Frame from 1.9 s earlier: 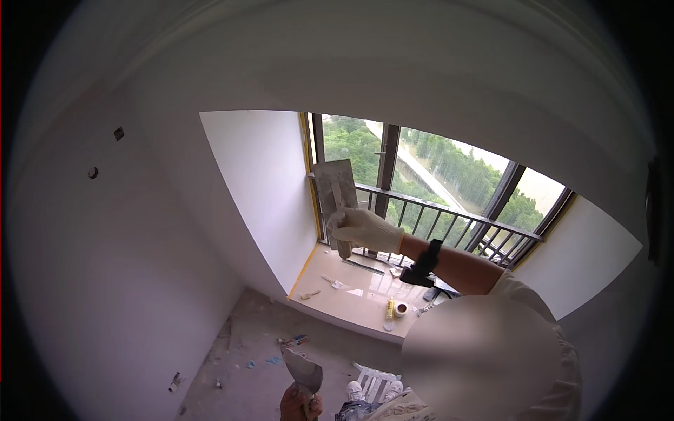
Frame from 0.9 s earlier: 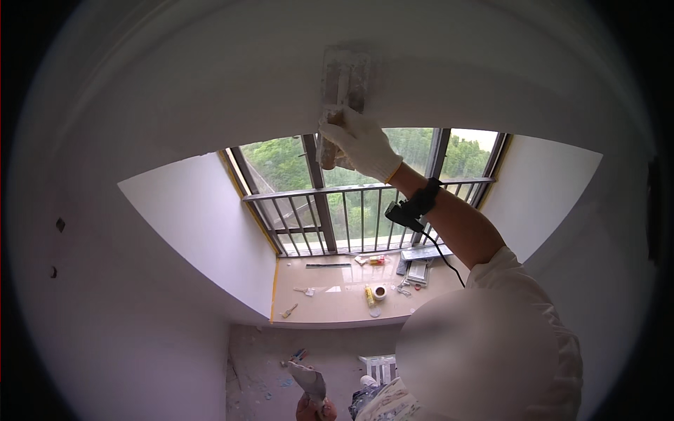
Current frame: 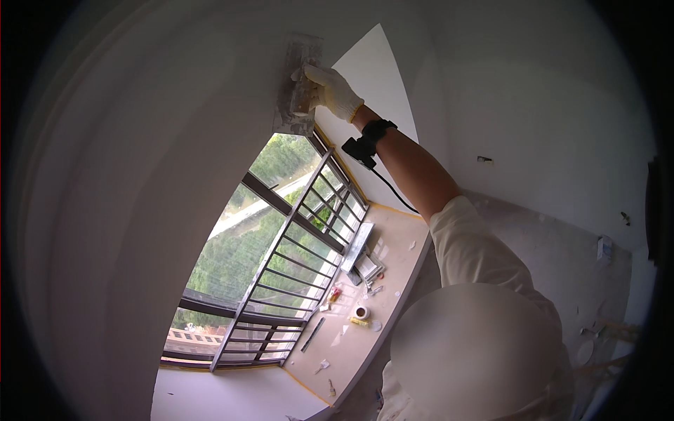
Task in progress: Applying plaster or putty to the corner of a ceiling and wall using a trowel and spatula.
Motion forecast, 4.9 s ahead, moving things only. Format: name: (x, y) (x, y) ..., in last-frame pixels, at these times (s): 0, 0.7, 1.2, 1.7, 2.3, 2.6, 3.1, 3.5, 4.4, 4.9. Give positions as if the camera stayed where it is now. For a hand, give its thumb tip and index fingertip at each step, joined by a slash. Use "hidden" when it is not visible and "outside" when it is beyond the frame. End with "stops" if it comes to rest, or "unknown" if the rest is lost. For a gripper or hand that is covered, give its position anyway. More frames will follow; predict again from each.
rectangular steel trowel: (299, 84) (332, 239) (372, 282) (332, 178) (276, 104) (204, 235) (343, 301) (310, 43) (157, 254) (128, 386)
wide putty spatula: hidden (367, 344) (324, 312) (306, 357) (294, 387) (288, 403) (262, 360) (246, 376) outside outside
left hand: outside (352, 375)/(359, 362) (335, 338)/(329, 321) (317, 367)/(314, 362) (329, 404)/(329, 404) (312, 410)/(313, 410) (280, 383)/(289, 371) (269, 401)/(271, 390) outside outside
right hand: (305, 71)/(292, 80) (374, 232)/(354, 245) (383, 276)/(370, 283) (350, 169)/(336, 175) (287, 100)/(291, 97) (222, 232)/(230, 215) (343, 280)/(345, 278) (326, 33)/(320, 36) (175, 254)/(174, 237) (133, 390)/(124, 373)

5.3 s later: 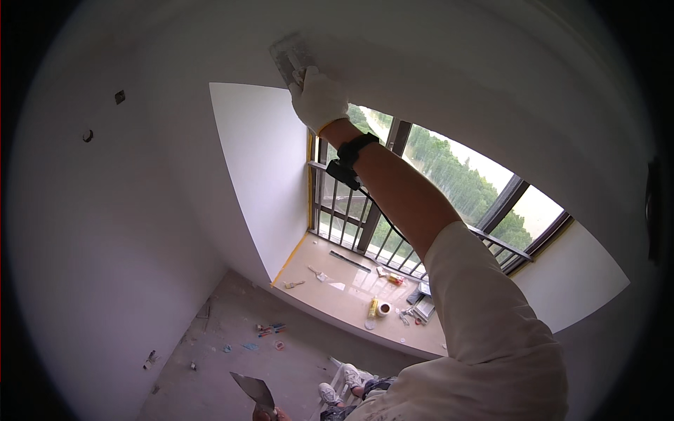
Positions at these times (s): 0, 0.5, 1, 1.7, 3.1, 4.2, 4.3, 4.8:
rectangular steel trowel: (301, 77) (266, 161) (372, 295) (496, 181) (345, 293) (359, 328) (367, 300) (322, 43)
wide putty spatula: (256, 393) (273, 387) (311, 337) (273, 381) (295, 331) (300, 313) (288, 330) hidden
left hand: (262, 412)/(274, 412) (263, 409)/(276, 397) (299, 362)/(316, 348) (276, 404)/(281, 396) (301, 359)/(298, 345) (292, 342)/(291, 330) (290, 356)/(287, 345) (294, 419)/(289, 416)
right hand: (295, 85)/(308, 78) (290, 161)/(280, 160) (391, 297)/(388, 293) (484, 202)/(487, 182) (367, 338)/(356, 314) (352, 351)/(346, 340) (375, 300)/(364, 295) (316, 31)/(327, 32)

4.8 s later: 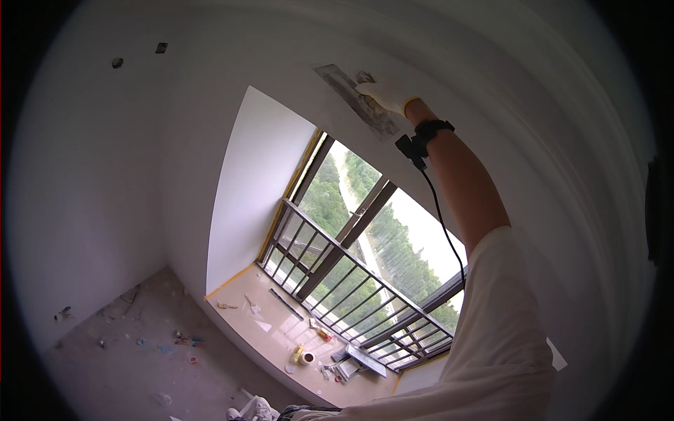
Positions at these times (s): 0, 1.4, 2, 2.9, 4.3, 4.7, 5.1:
rectangular steel trowel: (357, 100) (324, 313) (349, 87) (386, 113) (319, 225) (360, 337) (364, 337)
wide putty spatula: hidden (246, 322) (220, 372) (221, 373) (241, 383) (302, 347) (296, 325)
left hand: outside (230, 346)/(242, 341) (217, 389)/(226, 398) (218, 389)/(228, 401) (236, 402)/(237, 408) (280, 365)/(290, 361) (291, 357)/(292, 344)
right hand: (359, 89)/(364, 93) (341, 303)/(342, 297) (348, 83)/(354, 73) (387, 110)/(394, 101) (333, 228)/(337, 220) (362, 332)/(353, 323) (372, 343)/(366, 343)

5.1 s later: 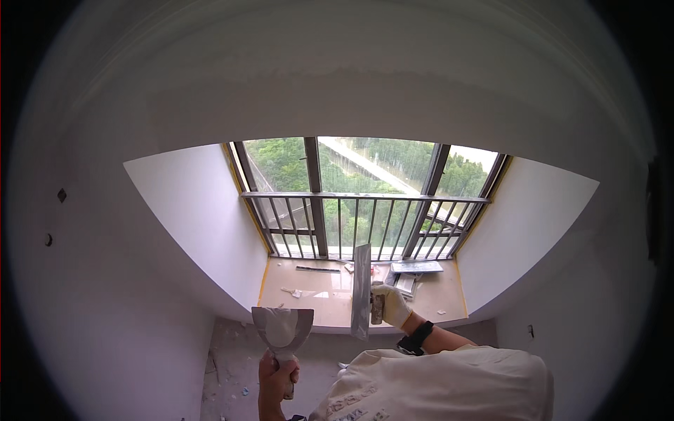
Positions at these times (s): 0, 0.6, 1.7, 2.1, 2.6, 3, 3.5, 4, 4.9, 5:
rectangular steel trowel: (362, 292) (355, 307) (410, 61) (309, 54) (270, 278) (284, 400) outside outside outside outside
wide putty spatula: (282, 333) (324, 278) hidden hidden (286, 412) outside outside outside outside outside
left hand: (296, 363)/(291, 350) (312, 299)/(317, 278) (288, 354)/(290, 355) (285, 378)/(287, 378) outside/(298, 420) outside outside outside outside outside
right hand: (373, 292)/(367, 295) (340, 327)/(336, 310) (411, 73)/(419, 75) (289, 71)/(305, 72) (279, 264)/(258, 269) (280, 384)/(276, 387) outside outside outside outside

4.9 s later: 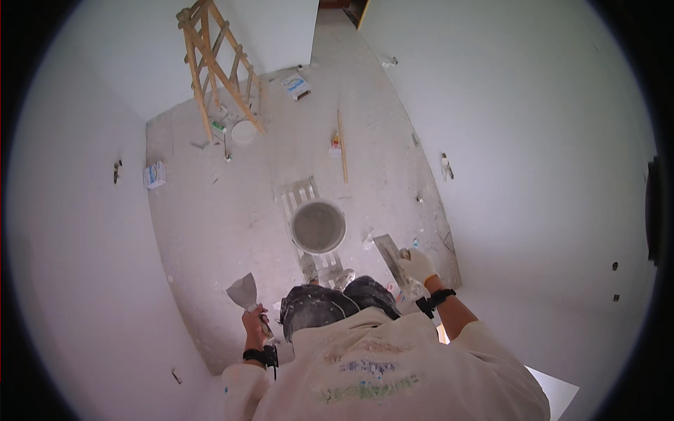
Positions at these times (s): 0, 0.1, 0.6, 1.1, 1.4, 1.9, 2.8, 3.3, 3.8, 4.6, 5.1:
rectangular steel trowel: (396, 265) (401, 265) (418, 292) (412, 281) (414, 273) (412, 273) (409, 272) (414, 273) (415, 265) (412, 271) (413, 273)
wide putty spatula: (245, 296) (246, 291) (237, 288) (248, 271) (244, 305) (242, 313) (231, 297) (232, 305) (233, 310) (233, 299) (234, 294)
left hand: (260, 305)/(259, 306) (260, 302)/(259, 303) (248, 295)/(252, 297) (264, 282)/(261, 283) (260, 311)/(259, 312) (259, 316)/(259, 317) (246, 303)/(245, 304) (248, 309)/(247, 311) (251, 315)/(250, 317) (249, 305)/(249, 307) (250, 300)/(249, 301)
right hand: (399, 259)/(408, 256) (404, 261)/(412, 258) (422, 289)/(425, 286) (416, 281)/(420, 279) (416, 272)/(416, 273) (416, 251)/(416, 251) (413, 265)/(413, 264) (415, 271)/(415, 272) (418, 263)/(417, 264) (415, 269)/(415, 269) (416, 272)/(418, 272)

